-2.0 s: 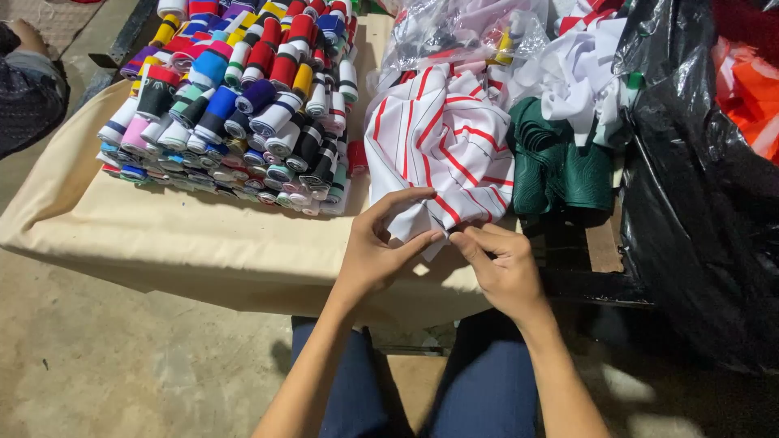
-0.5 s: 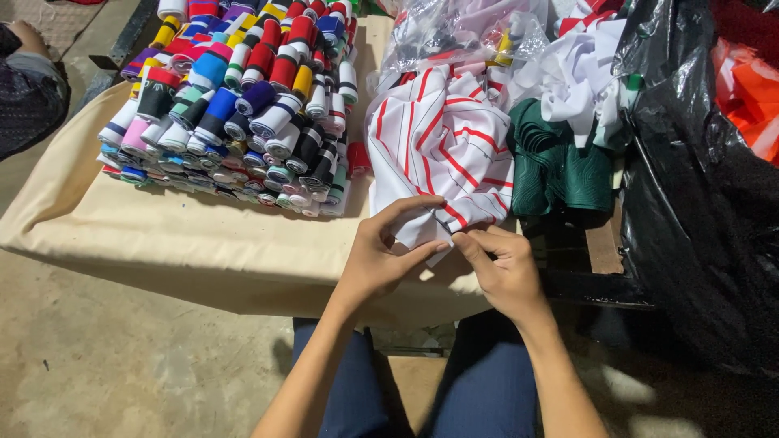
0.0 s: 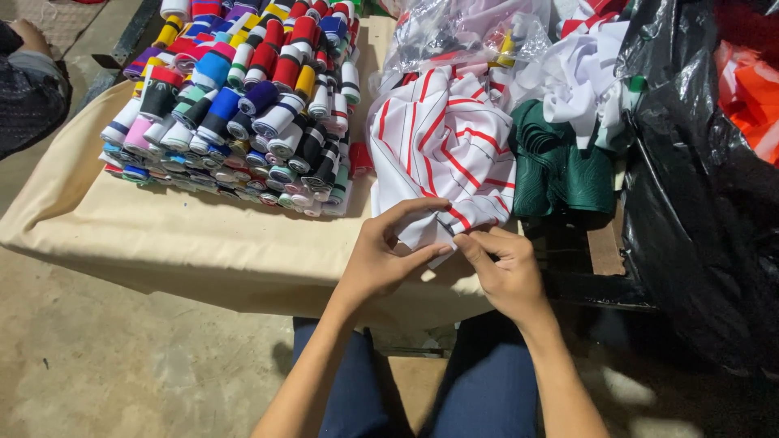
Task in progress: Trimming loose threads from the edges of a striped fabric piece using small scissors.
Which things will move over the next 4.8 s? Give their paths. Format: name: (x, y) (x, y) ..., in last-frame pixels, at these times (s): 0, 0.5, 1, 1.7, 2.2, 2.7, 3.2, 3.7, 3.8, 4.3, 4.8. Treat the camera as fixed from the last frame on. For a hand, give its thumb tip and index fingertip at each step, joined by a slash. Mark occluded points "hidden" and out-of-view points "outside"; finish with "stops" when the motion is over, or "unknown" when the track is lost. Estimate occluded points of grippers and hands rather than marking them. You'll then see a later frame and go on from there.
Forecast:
left hand: (451, 253)/(447, 201) (438, 223)/(431, 191) (447, 233)/(436, 192) (438, 229)/(421, 187) (443, 231)/(425, 188) (443, 231)/(426, 187) (447, 233)/(428, 188) (447, 237)/(429, 191) (447, 237)/(429, 192) (451, 243)/(435, 194) (434, 220)/(418, 180)

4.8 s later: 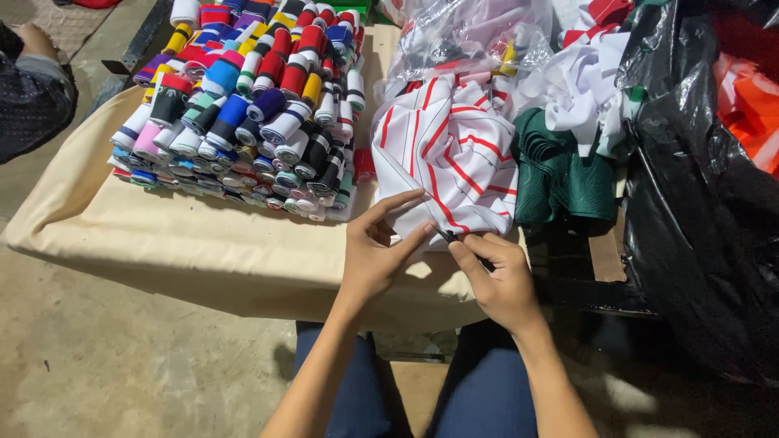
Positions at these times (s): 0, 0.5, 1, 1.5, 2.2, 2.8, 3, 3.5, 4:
left hand: (438, 224)/(422, 184) (435, 229)/(420, 192) (435, 230)/(418, 193) (436, 230)/(419, 191) (442, 232)/(422, 193) (443, 238)/(428, 203) (450, 228)/(435, 193) stops
right hand: (455, 242)/(460, 274) (461, 239)/(463, 273) (461, 240)/(461, 271) (459, 241)/(459, 271) (460, 240)/(461, 271) (461, 237)/(472, 276) (464, 229)/(479, 273) (464, 235)/(476, 274) (464, 238)/(468, 272)

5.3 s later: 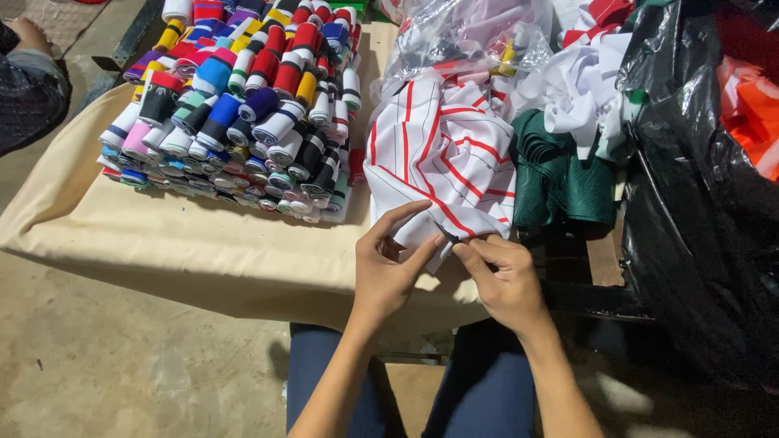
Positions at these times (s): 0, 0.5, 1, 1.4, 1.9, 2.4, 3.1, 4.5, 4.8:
left hand: (448, 239)/(430, 203) (453, 243)/(434, 204) (450, 243)/(432, 203) (454, 247)/(436, 206) (422, 230)/(402, 189) (437, 237)/(402, 177) (437, 240)/(420, 199) (443, 246)/(427, 206) (441, 234)/(434, 205)

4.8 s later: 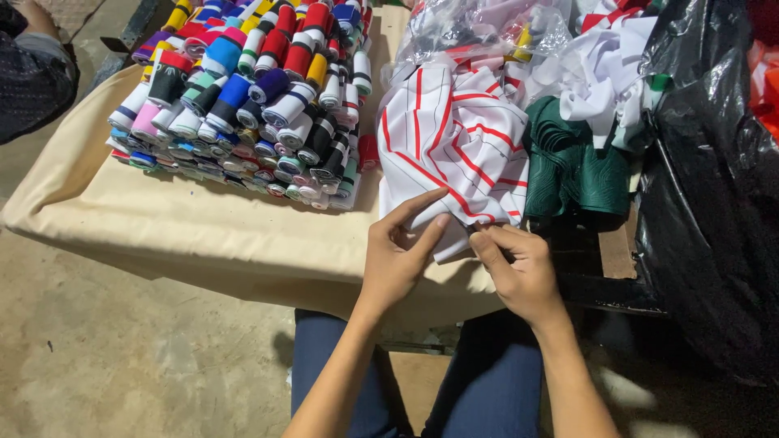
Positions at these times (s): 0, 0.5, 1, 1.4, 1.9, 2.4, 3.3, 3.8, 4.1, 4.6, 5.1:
small dark thread scissors: (471, 229) (489, 213) (494, 192) (496, 208) (460, 220) (458, 210) (453, 219) (464, 234) (466, 218) (466, 222) (466, 225)
left hand: (453, 221)/(446, 192) (430, 206)/(422, 188) (436, 205)/(428, 183) (441, 212)/(416, 163) (430, 208)/(412, 173) (442, 216)/(423, 182) (441, 219)/(423, 184) (453, 239)/(437, 201) (458, 222)/(438, 182) (458, 224)/(437, 186) (456, 228)/(435, 190)
right hand: (476, 231)/(479, 267) (499, 221)/(494, 250) (485, 189)/(478, 217) (477, 200)/(472, 190) (475, 219)/(478, 269) (462, 217)/(458, 257) (460, 223)/(443, 213) (469, 236)/(452, 236) (473, 224)/(458, 224) stops

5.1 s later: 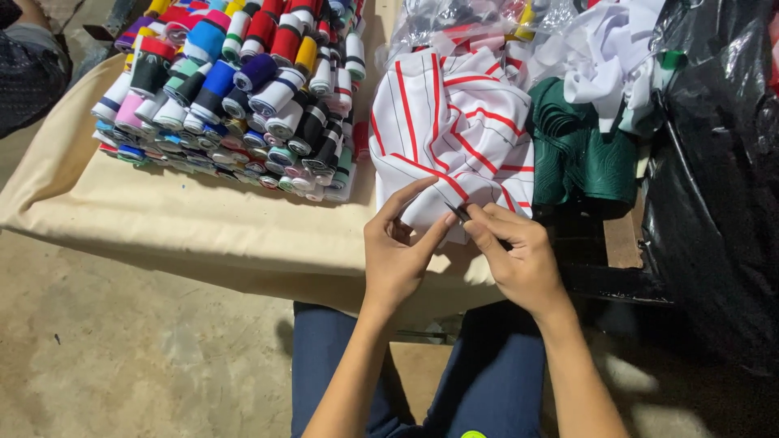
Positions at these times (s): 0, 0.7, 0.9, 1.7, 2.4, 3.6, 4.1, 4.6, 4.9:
right hand: (469, 217)/(451, 214) (470, 219)/(449, 212) (468, 219)/(449, 212) (469, 217)/(452, 218) (471, 217)/(456, 233) (470, 219)/(453, 237) (471, 221)/(455, 236) (474, 221)/(455, 229) (474, 225)/(455, 225)

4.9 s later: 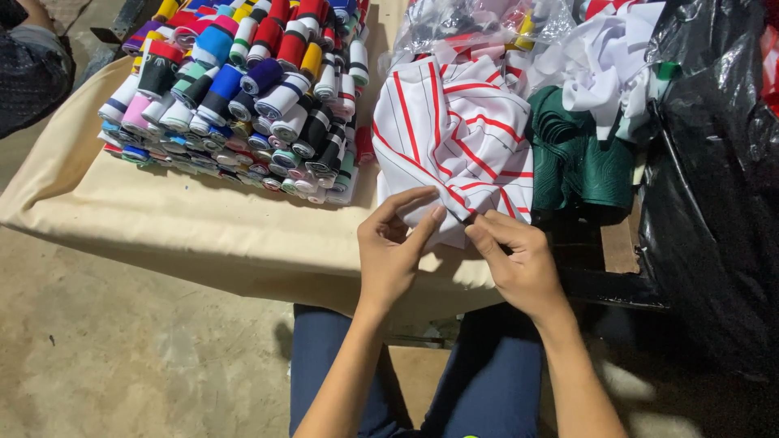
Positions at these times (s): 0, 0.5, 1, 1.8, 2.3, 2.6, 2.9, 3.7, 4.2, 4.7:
left hand: (442, 213)/(428, 188) (444, 221)/(417, 179) (446, 223)/(422, 184) (455, 228)/(433, 185) (462, 229)/(440, 186) (445, 212)/(433, 186) (448, 223)/(417, 174) (452, 229)/(431, 192) (456, 229)/(436, 192) (460, 232)/(440, 194)

